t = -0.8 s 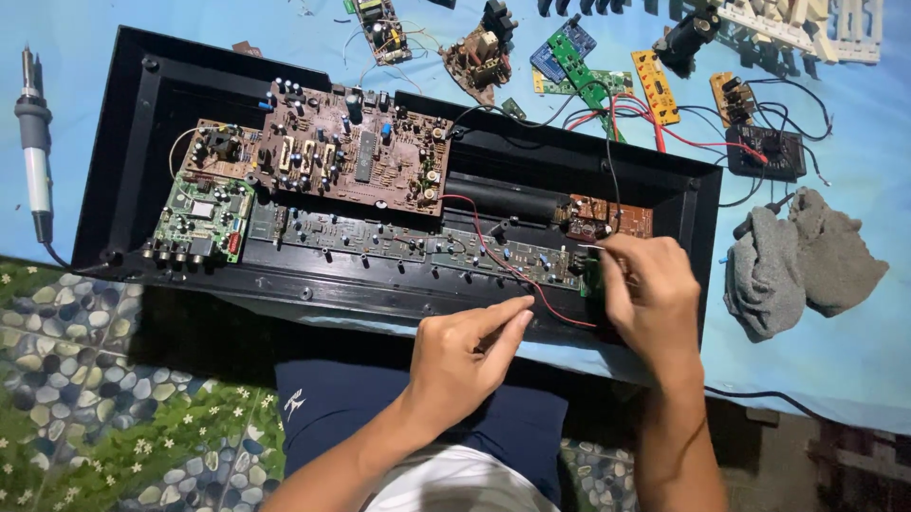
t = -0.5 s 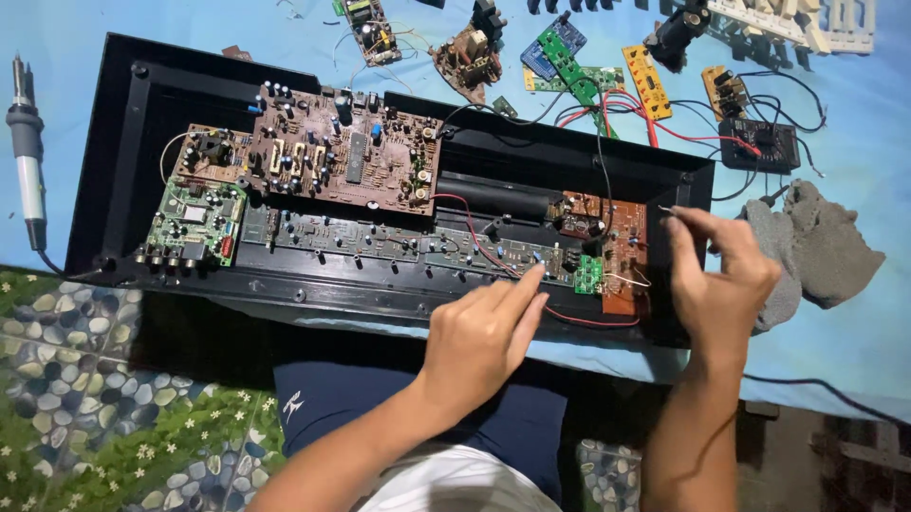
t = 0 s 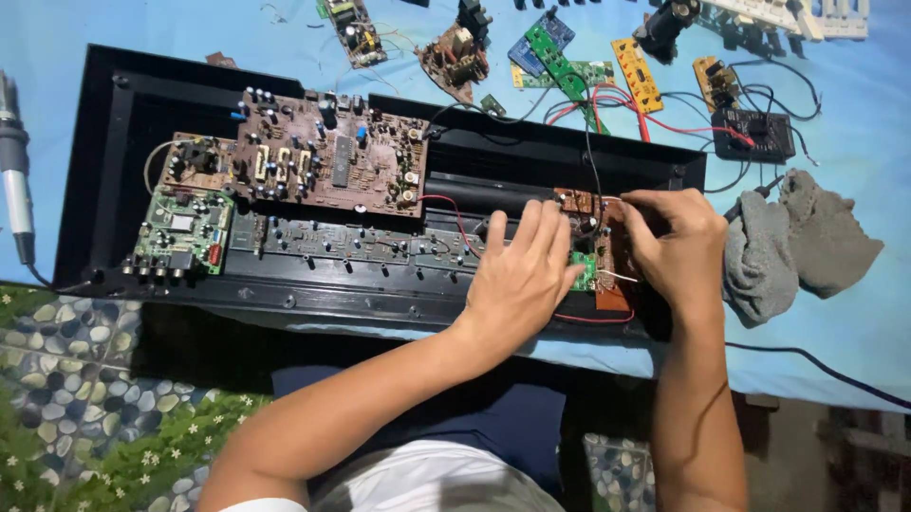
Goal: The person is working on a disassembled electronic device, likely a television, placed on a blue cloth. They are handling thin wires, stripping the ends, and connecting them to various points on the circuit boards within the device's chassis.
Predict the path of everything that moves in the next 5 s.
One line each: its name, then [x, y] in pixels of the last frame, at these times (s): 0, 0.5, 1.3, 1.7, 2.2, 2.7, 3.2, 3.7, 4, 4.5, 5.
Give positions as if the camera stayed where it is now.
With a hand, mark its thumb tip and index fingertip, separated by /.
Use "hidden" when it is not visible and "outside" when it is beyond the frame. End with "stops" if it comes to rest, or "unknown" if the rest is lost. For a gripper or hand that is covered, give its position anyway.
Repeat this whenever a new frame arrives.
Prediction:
short thin white wire: hidden hidden [581, 199] [584, 200] [582, 198] [578, 199] [570, 198] [570, 199] [573, 201] [606, 213] [618, 216]
left hand: [583, 261]/[554, 215] [553, 241]/[543, 194] [562, 240]/[554, 194] [567, 236]/[554, 197] [558, 224]/[560, 198] [563, 237]/[554, 215] [577, 237]/[560, 203] [579, 243]/[559, 203] [577, 241]/[559, 204] [585, 246]/[567, 208] [503, 344]/[509, 322]
right hand: [624, 206]/[627, 199] [607, 212]/[605, 204] [596, 207]/[597, 200] [603, 209]/[601, 201] [602, 210]/[598, 202] [596, 215]/[591, 203] [593, 212]/[590, 203] [589, 210]/[584, 194] [596, 216]/[588, 198] [652, 206]/[637, 185] [650, 223]/[645, 208]

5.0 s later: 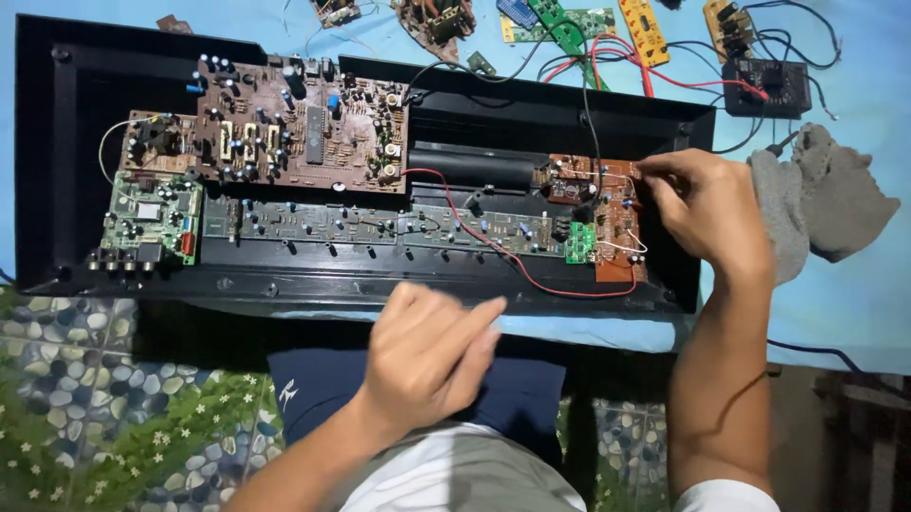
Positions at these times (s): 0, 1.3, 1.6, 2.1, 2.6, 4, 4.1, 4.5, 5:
left hand: [492, 325]/[498, 301] [431, 405]/[431, 408] [444, 407]/[444, 409] [438, 400]/[439, 403] [433, 397]/[433, 402] [391, 351]/[386, 354] [391, 351]/[389, 352] stops
right hand: [654, 182]/[648, 165] [637, 172]/[635, 161] [635, 175]/[635, 163] [634, 175]/[634, 164] [635, 173]/[637, 162] [635, 184]/[636, 172] [634, 183]/[635, 172] [633, 182]/[635, 172] [629, 183]/[629, 163]

